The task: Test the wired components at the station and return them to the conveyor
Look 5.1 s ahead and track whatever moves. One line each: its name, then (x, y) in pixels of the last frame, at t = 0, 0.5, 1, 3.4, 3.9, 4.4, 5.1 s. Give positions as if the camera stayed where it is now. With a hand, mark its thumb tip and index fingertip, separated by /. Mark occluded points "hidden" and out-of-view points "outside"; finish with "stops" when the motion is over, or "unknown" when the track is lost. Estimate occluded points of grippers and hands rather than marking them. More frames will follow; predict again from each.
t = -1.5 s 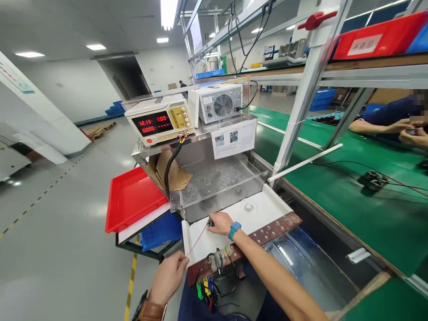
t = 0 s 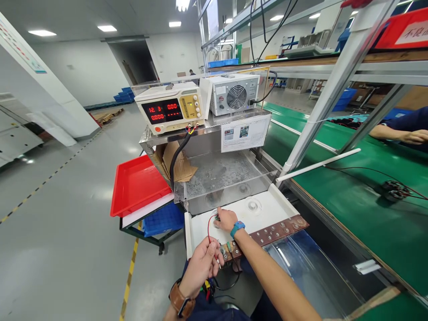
small black component with red and black wires: (217, 217) (218, 216) (219, 216) (416, 198) hidden hidden hidden
small black component with red and black wires: hidden hidden hidden hidden hidden outside (218, 215)
left hand: (218, 240)/(219, 248) (224, 232)/(223, 233) (231, 232)/(231, 234) unknown
right hand: (214, 221)/(219, 213) (216, 220)/(219, 214) (216, 220)/(220, 212) outside unknown

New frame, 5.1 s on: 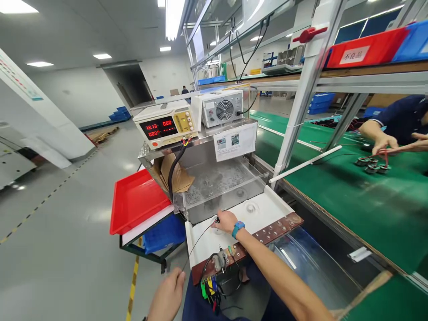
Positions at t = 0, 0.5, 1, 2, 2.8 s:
left hand: (186, 270)/(184, 283) (217, 257)/(218, 266) (228, 235)/(227, 237) stops

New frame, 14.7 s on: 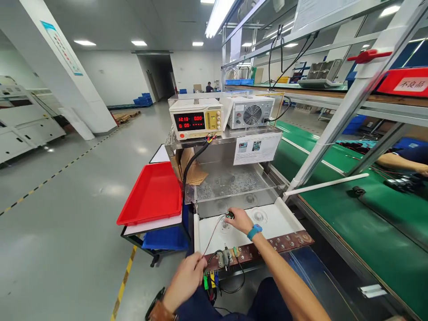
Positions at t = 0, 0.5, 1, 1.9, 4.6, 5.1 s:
small black component with red and black wires: (229, 215) (224, 222) (226, 222) (229, 222) (399, 207) (399, 207)
left hand: (209, 256)/(207, 268) (223, 256)/(225, 266) (233, 238)/(233, 240) (241, 240)/(238, 239) unknown
right hand: (225, 220)/(228, 216) (221, 227)/(226, 220) (223, 226)/(225, 221) (225, 226)/(227, 219) outside outside

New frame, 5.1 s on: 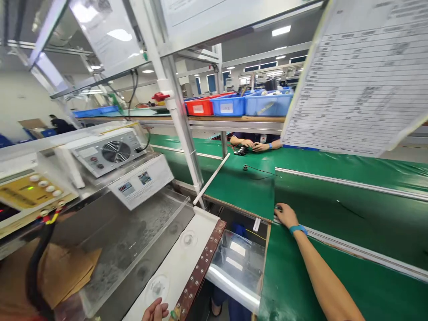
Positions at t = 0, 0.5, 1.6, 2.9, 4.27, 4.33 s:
small black component with red and black wires: (278, 210) (238, 229) (139, 304) (150, 297) (147, 300) (147, 300)
right hand: (278, 208)/(277, 206) (237, 241)/(234, 224) (147, 311)/(152, 291) (150, 304)/(154, 287) (150, 306)/(151, 292) (150, 306)/(151, 292)

